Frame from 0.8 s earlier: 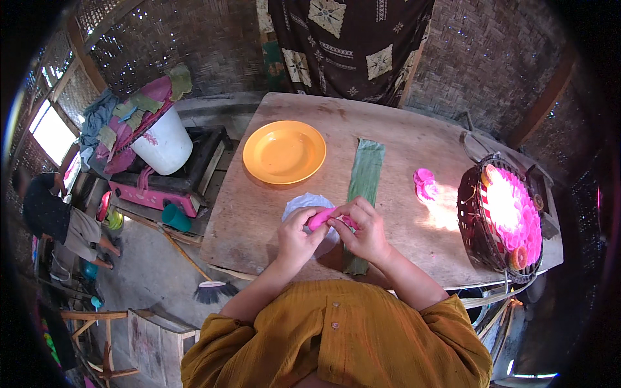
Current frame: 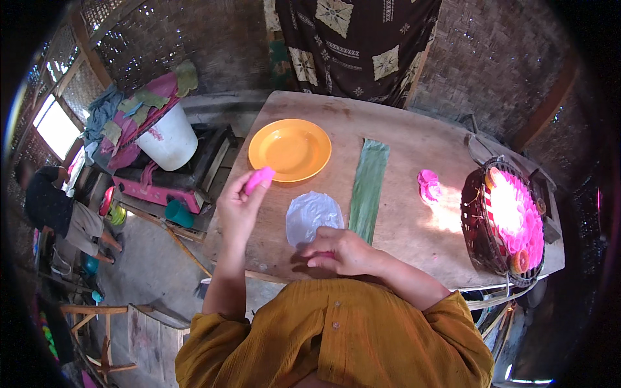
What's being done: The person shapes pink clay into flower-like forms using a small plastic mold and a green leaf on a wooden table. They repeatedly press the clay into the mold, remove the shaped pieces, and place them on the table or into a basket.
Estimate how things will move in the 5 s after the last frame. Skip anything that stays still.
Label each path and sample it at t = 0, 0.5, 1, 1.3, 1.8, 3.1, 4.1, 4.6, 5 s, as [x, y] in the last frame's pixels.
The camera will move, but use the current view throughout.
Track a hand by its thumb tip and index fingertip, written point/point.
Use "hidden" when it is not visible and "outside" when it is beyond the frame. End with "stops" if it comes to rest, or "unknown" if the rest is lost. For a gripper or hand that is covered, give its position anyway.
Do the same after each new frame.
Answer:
small oval pink piece: [259, 179] [266, 193] [272, 203] [261, 201] stops
lump of pink clay: [323, 255] [315, 217] [308, 183] [241, 210] [258, 220] [363, 185] hidden hidden [333, 221]
left hand: [267, 185]/[262, 173] [331, 226]/[336, 226] [280, 203]/[267, 190] [240, 197]/[249, 197] [241, 207]/[262, 224] [288, 181]/[316, 146] [257, 206]/[271, 132] [277, 179]/[303, 137] [304, 173]/[334, 147]
right hand: [314, 261]/[309, 253] [313, 219]/[331, 212] [354, 161]/[320, 163] [271, 230]/[271, 205] [273, 161]/[283, 141] [287, 271]/[287, 150] [296, 275]/[293, 159] [316, 216]/[316, 138] [331, 201]/[335, 127]

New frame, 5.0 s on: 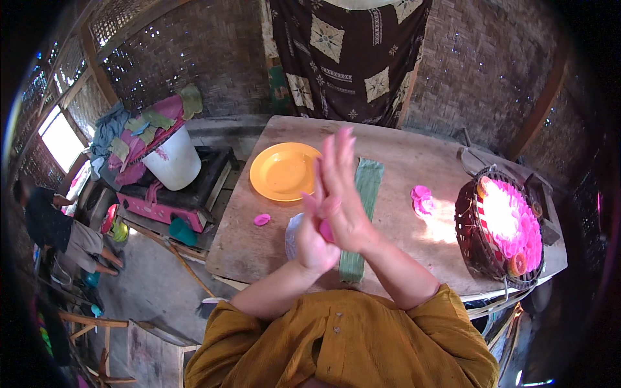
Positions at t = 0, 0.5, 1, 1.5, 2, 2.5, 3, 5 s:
lump of pink clay: [326, 231] [327, 241] [328, 250] [368, 234] [363, 220] [375, 221] hidden [372, 192]
round translucent plastic sheet: [296, 236] [296, 236] [296, 236] [312, 241] [327, 236] [363, 215] [341, 245] [367, 200]
left hand: [299, 189]/[326, 166] [314, 225]/[335, 191] [305, 225]/[325, 182] [309, 214]/[296, 205] [324, 216]/[315, 211] [340, 264]/[339, 253] [345, 293]/[352, 284] [344, 293]/[354, 287]
right hand: [322, 211]/[325, 147] [306, 325]/[277, 277] [315, 247]/[310, 191] [369, 227]/[365, 226] [352, 237]/[364, 219] [368, 222]/[366, 214] [352, 255]/[364, 234] [362, 190]/[372, 176]

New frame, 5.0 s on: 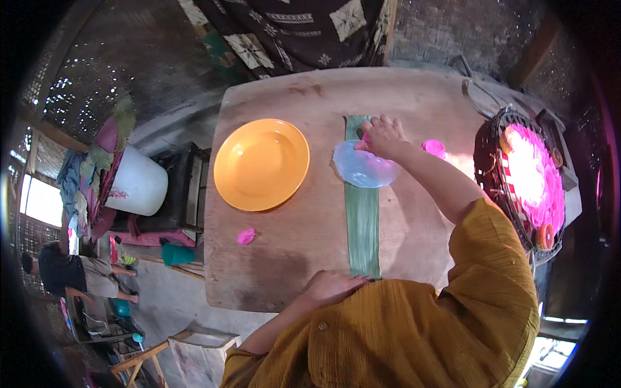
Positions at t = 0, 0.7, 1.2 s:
lump of pink clay: [370, 150] [385, 197] [366, 238]
round translucent plastic sheet: [366, 163] [369, 223] [360, 252]
left hand: [361, 287]/[371, 276] [352, 229]/[325, 195] [367, 227]/[350, 183]
right hand: [358, 151]/[366, 130] [393, 166]/[389, 170] [378, 223]/[383, 193]

